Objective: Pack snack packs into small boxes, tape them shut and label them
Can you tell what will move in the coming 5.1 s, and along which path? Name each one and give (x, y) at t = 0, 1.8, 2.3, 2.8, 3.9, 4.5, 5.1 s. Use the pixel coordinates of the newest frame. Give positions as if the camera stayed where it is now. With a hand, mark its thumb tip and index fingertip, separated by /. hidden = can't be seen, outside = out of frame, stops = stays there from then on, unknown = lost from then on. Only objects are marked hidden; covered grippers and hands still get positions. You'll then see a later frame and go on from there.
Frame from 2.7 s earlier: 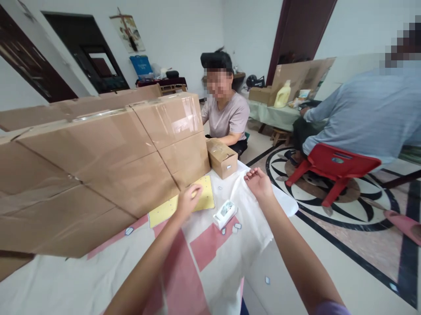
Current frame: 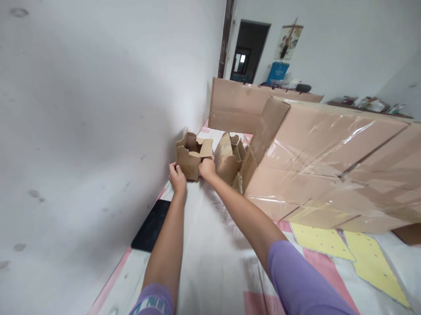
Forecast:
small cardboard box with torn flaps: (193, 157) (355, 285) (344, 292) (334, 299) (346, 282) (353, 286) (356, 287)
purple soft pack: hidden outside outside outside outside (407, 310) outside
right hand: (199, 161)/(202, 159) outside outside outside outside outside outside

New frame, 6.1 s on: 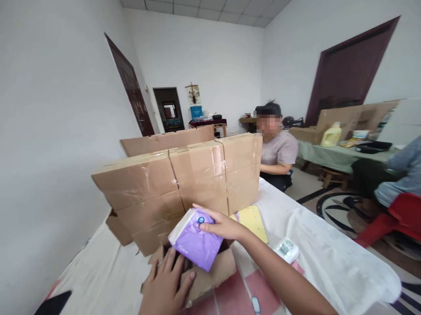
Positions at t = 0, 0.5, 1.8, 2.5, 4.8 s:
small cardboard box with torn flaps: (197, 273) (201, 268) (196, 266) (202, 262) (197, 265)
purple soft pack: (197, 239) (195, 242) hidden (210, 253) hidden
left hand: (190, 271)/(188, 252) (187, 278)/(185, 260) (181, 288)/(185, 281) outside/(162, 259) (169, 271)/(177, 258)
right hand: (199, 228)/(191, 210) (189, 225)/(185, 226) unknown

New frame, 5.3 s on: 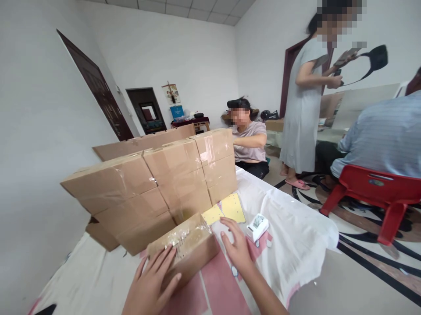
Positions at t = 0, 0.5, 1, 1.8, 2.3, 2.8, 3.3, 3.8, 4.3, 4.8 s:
left hand: (172, 274)/(175, 249) (210, 282)/(216, 260) (249, 227)/(250, 224) (251, 226)/(252, 228) (248, 226)/(249, 229) (246, 235)/(246, 237) (246, 232)/(244, 241) stops
right hand: (223, 231)/(219, 222) (260, 219)/(267, 215) (256, 218)/(259, 214) (258, 216)/(255, 213) stops

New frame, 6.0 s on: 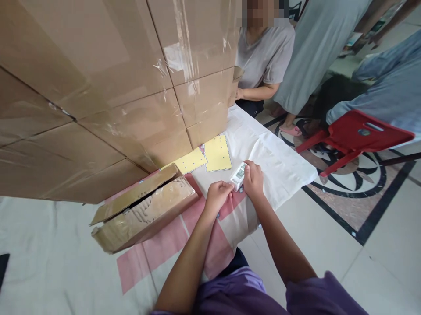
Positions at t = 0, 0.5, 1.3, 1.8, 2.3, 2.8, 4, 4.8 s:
left hand: (234, 184)/(231, 193) (238, 190)/(230, 198) (168, 268)/(177, 256) (125, 255)/(132, 255) (139, 220)/(140, 204) (142, 220)/(142, 204) stops
right hand: (247, 166)/(242, 163) (248, 167)/(242, 166) (180, 266)/(173, 246) (155, 292)/(154, 297) (130, 214)/(140, 207) (147, 191)/(158, 189) (159, 187)/(163, 189) (159, 187)/(164, 187)

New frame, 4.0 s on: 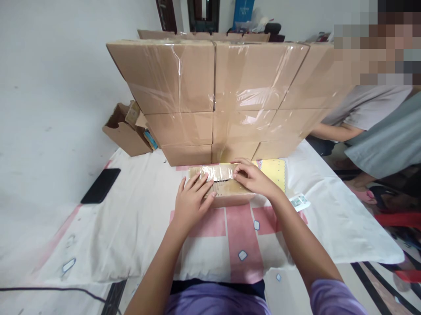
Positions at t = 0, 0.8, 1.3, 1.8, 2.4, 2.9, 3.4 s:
left hand: (212, 192)/(214, 182) (212, 192)/(214, 183) (212, 192)/(213, 183) (230, 195)/(228, 180) (234, 198)/(234, 182) (234, 198)/(234, 185) (229, 219)/(231, 220)
right hand: (233, 176)/(234, 178) (233, 175)/(235, 178) (232, 177)/(234, 180) (236, 176)/(238, 179) (233, 176)/(234, 178) (248, 172)/(247, 166) (259, 226)/(255, 224)

